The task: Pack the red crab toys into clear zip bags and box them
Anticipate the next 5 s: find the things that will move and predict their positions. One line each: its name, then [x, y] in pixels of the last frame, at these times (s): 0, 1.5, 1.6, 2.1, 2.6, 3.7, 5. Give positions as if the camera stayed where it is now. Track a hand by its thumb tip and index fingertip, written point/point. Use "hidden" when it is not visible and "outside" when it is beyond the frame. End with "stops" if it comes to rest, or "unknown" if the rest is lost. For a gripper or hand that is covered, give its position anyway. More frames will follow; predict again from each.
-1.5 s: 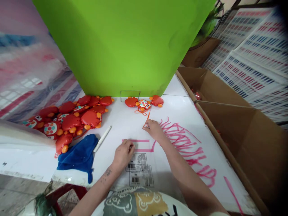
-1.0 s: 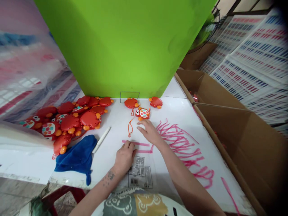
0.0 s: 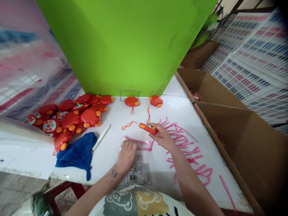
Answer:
red crab toy: [149, 128] [138, 144] [137, 144] [139, 166] [140, 158] [141, 153] [140, 151]
clear zip bag: [137, 161] [136, 166] [136, 166] [139, 167] [140, 156] [139, 153] [140, 151]
left hand: [134, 148]/[137, 147] [137, 150]/[136, 150] [137, 151]/[136, 150] [137, 148]/[136, 149] [132, 144]/[132, 144] [129, 141]/[132, 140] [125, 141]/[127, 145]
right hand: [151, 135]/[148, 125] [145, 142]/[141, 135] [145, 143]/[141, 135] [146, 140]/[142, 133] [150, 138]/[147, 131] [163, 118]/[160, 117] [153, 140]/[148, 140]

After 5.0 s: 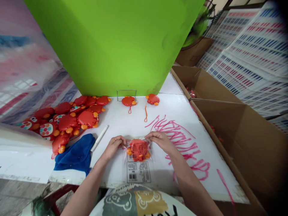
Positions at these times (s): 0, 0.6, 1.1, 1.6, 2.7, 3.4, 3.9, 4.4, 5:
red crab toy: [138, 149] [189, 110] hidden hidden hidden hidden hidden hidden hidden
red crab toy: [153, 100] [153, 100] [150, 99] hidden [152, 119] [144, 137] [139, 150] [137, 150] [137, 153]
clear zip bag: [138, 149] [190, 107] hidden hidden hidden hidden hidden hidden hidden
clear zip bag: [139, 172] [138, 166] [137, 165] [137, 166] [138, 167] [138, 167] [139, 165] [139, 162] [137, 151]
left hand: [124, 141]/[125, 145] [133, 146]/[132, 147] [136, 150]/[134, 150] [139, 153]/[134, 152] [141, 156]/[138, 156] [141, 156]/[139, 154] [139, 152]/[138, 152] [137, 150]/[136, 151] [126, 139]/[124, 134]
right hand: [150, 139]/[146, 139] [195, 117]/[196, 111] [150, 100]/[154, 95] unknown

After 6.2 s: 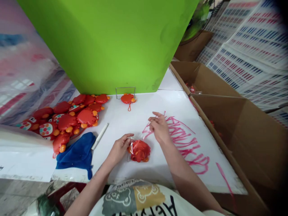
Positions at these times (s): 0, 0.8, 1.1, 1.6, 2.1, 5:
red crab toy: [140, 151] [137, 149] [136, 149] [136, 148] [136, 146] hidden
red crab toy: [128, 98] [128, 98] [128, 98] [128, 98] [128, 98] [122, 113]
left hand: [131, 139]/[134, 136] [126, 138]/[128, 138] [126, 138]/[128, 138] [125, 138]/[126, 136] [122, 140]/[123, 141] unknown
right hand: [151, 121]/[154, 114] [165, 110]/[167, 106] [151, 109]/[153, 104] [142, 134]/[141, 132] [147, 135]/[145, 135] [122, 118]/[123, 109]

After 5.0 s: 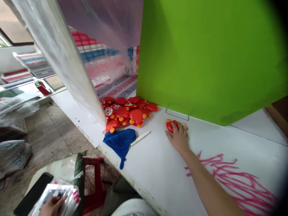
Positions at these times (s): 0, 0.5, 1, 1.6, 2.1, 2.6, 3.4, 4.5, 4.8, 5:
red crab toy: [172, 126] [164, 160] [170, 161] [169, 158] [176, 155] [192, 159] [211, 175] [174, 171] [173, 174] [173, 175]
clear zip bag: hidden [55, 215] [85, 201] [143, 174] [159, 180] [158, 180] [163, 177] [165, 186] [165, 187] [166, 189]
right hand: [168, 131]/[172, 123] [167, 163]/[167, 146] [173, 163]/[171, 149] [168, 165]/[167, 154] [172, 158]/[176, 148] [191, 163]/[198, 155] [217, 179]/[219, 168] [166, 154]/[160, 149] [180, 159]/[175, 154] [181, 167]/[174, 158]

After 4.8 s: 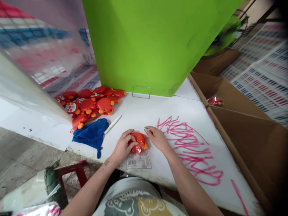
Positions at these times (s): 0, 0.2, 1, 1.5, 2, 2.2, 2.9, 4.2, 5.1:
red crab toy: [138, 142] [138, 143] [139, 156] [140, 158] [140, 154] [137, 151] [139, 149] [243, 124] hidden
clear zip bag: [138, 156] [138, 157] [139, 153] [140, 157] [140, 152] [137, 150] [138, 149] [240, 123] hidden
red crab toy: [105, 105] [105, 105] [105, 105] [105, 105] [105, 105] [105, 105] [105, 105] [103, 106] [130, 118]
left hand: [136, 143]/[135, 143] [137, 146]/[135, 145] [133, 139]/[130, 133] [138, 143]/[140, 139] [135, 141]/[136, 140] [131, 138]/[130, 140] [128, 137]/[131, 134] [106, 115]/[104, 106] [127, 113]/[128, 109]
right hand: [145, 130]/[142, 128] [146, 137]/[142, 131] [153, 134]/[152, 130] [138, 138]/[133, 130] [164, 129]/[164, 123] [191, 138]/[185, 134] [152, 139]/[153, 128] [174, 144]/[173, 134] [136, 113]/[134, 111]

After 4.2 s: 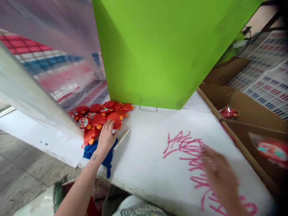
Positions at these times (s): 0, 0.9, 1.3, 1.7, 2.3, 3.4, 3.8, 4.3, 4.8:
red crab toy: [114, 121] [141, 134] [143, 137] [158, 131] [162, 129] stops
red crab toy: hidden [115, 121] [115, 121] [116, 121] [141, 128] [150, 140] [151, 142] stops
red crab toy: [121, 113] [121, 113] [121, 113] [121, 113] [121, 113] [129, 115] [135, 115] [145, 133] [144, 135]
left hand: [117, 131]/[115, 122] [139, 131]/[139, 126] [140, 132]/[139, 131] [123, 126]/[119, 117] [145, 134]/[141, 124] [139, 123]/[134, 116] [137, 116]/[137, 114] [142, 127]/[140, 126] [141, 130]/[138, 129]
right hand: [191, 167]/[188, 154] [147, 131]/[144, 127] [148, 133]/[148, 132] [161, 128]/[163, 123] [140, 132]/[146, 120] [154, 136]/[152, 130] [148, 132]/[145, 129] [151, 132]/[148, 127] [149, 133]/[148, 126]

